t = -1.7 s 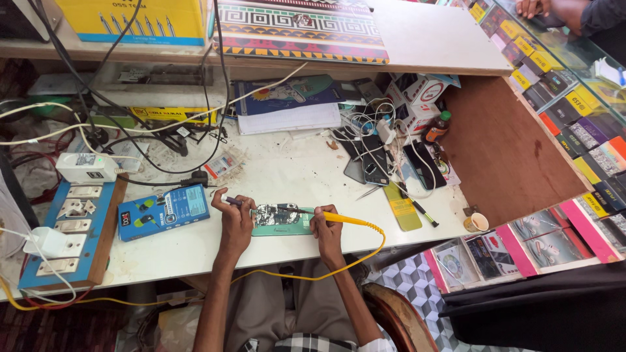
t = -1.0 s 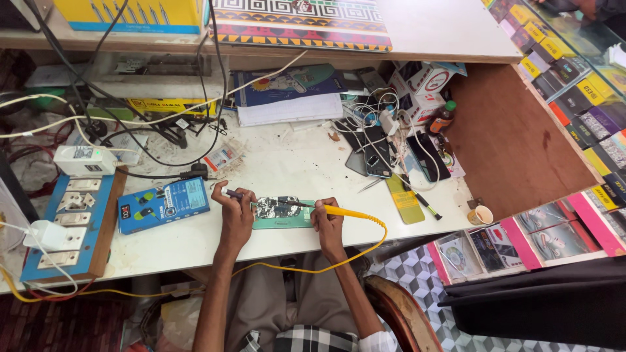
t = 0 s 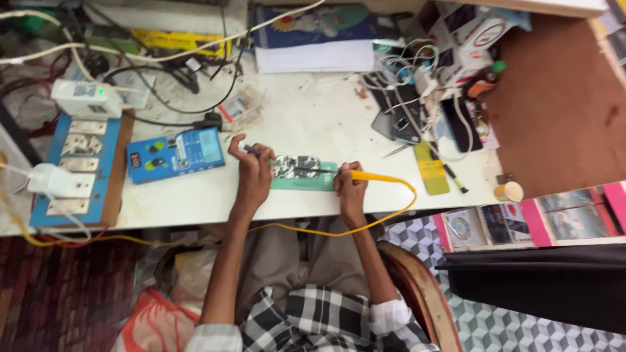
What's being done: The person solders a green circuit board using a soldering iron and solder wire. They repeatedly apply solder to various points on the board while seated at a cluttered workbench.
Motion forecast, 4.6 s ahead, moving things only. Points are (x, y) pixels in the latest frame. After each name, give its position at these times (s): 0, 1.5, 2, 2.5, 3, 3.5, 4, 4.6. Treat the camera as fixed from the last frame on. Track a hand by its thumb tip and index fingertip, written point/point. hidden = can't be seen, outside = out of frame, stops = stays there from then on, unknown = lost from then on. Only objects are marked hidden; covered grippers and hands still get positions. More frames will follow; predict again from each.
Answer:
yellow soldering iron: (359, 175) (369, 177) (365, 170) (346, 174) stops
right hand: (346, 164)/(343, 174) (359, 167)/(348, 164) (353, 160)/(346, 161) (330, 165)/(327, 170) (332, 166)/(330, 171) stops

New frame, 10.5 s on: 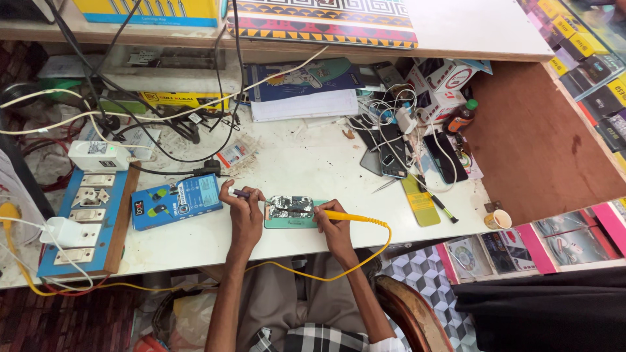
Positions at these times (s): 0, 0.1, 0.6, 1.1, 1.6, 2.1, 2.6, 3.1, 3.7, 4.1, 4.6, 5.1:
yellow soldering iron: (333, 215) (333, 215) (334, 216) (334, 216) (334, 215) (337, 215) (339, 219) (353, 214) (349, 218) (360, 224) (359, 215) (361, 209)
purple solder wire pen with white cap: (243, 194) (243, 194) (243, 195) (445, 346) (310, 257) (234, 206) (258, 195) (254, 193) (260, 191) stops
left hand: (255, 190)/(238, 181) (255, 191)/(239, 182) (254, 192)/(240, 182) (421, 342)/(425, 322) (398, 339)/(401, 332) (244, 200)/(256, 206) (265, 194)/(272, 192) (263, 194)/(267, 191) (270, 190)/(273, 186) stops
right hand: (317, 209)/(319, 213) (318, 209)/(319, 213) (318, 209)/(319, 213) (318, 210)/(320, 214) (319, 209)/(320, 212) (321, 208)/(322, 212) (322, 210)/(325, 217) (339, 203)/(340, 211) (334, 207)/(336, 214) (346, 209)/(346, 221) (348, 205)/(351, 204) (351, 199)/(346, 207)

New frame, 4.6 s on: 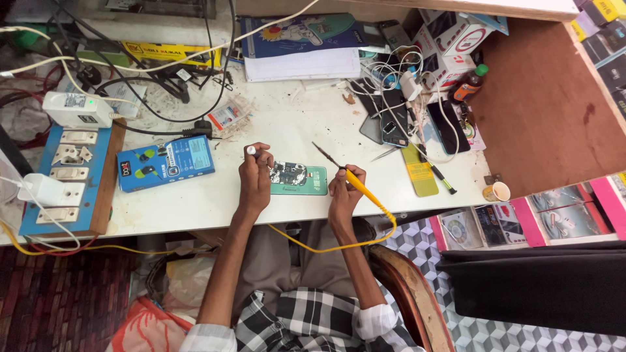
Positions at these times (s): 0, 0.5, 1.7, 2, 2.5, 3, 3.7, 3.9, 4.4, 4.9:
green circuit board: (296, 178) (296, 178) (287, 177) (284, 177) (284, 177) (287, 179) (287, 181) (288, 181) (287, 181) (292, 178)
right hand: (343, 170)/(346, 169) (346, 163)/(341, 172) (335, 170)/(339, 181) (332, 169)/(336, 180) (328, 170)/(332, 179) (333, 169)/(337, 180) (333, 170)/(337, 180) (335, 171)/(342, 181) stops

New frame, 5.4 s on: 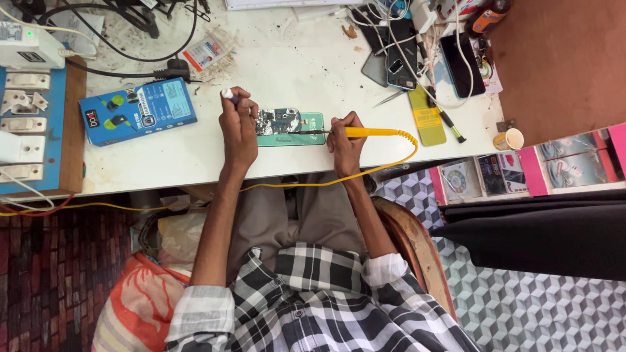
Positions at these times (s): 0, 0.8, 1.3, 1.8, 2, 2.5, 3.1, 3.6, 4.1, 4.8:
purple solder wire pen with white cap: (231, 97) (231, 96) (230, 93) (228, 95) (229, 94) (228, 93) (235, 96) (250, 99) stops
left hand: (244, 98)/(248, 99) (242, 96)/(248, 98) (241, 94)/(248, 98) (237, 93)/(245, 95) (238, 93)/(246, 97) (237, 94)/(245, 96) (246, 95)/(252, 102) (262, 98)/(266, 99) (259, 98)/(266, 99) (256, 101)/(261, 102)
right hand: (335, 118)/(341, 131) (347, 117)/(343, 131) (343, 119)/(341, 132) (345, 119)/(343, 133) (344, 117)/(342, 131) (342, 116)/(338, 128) (340, 118)/(336, 130) (344, 119)/(341, 123) (357, 119)/(343, 119) (362, 123)/(347, 114)

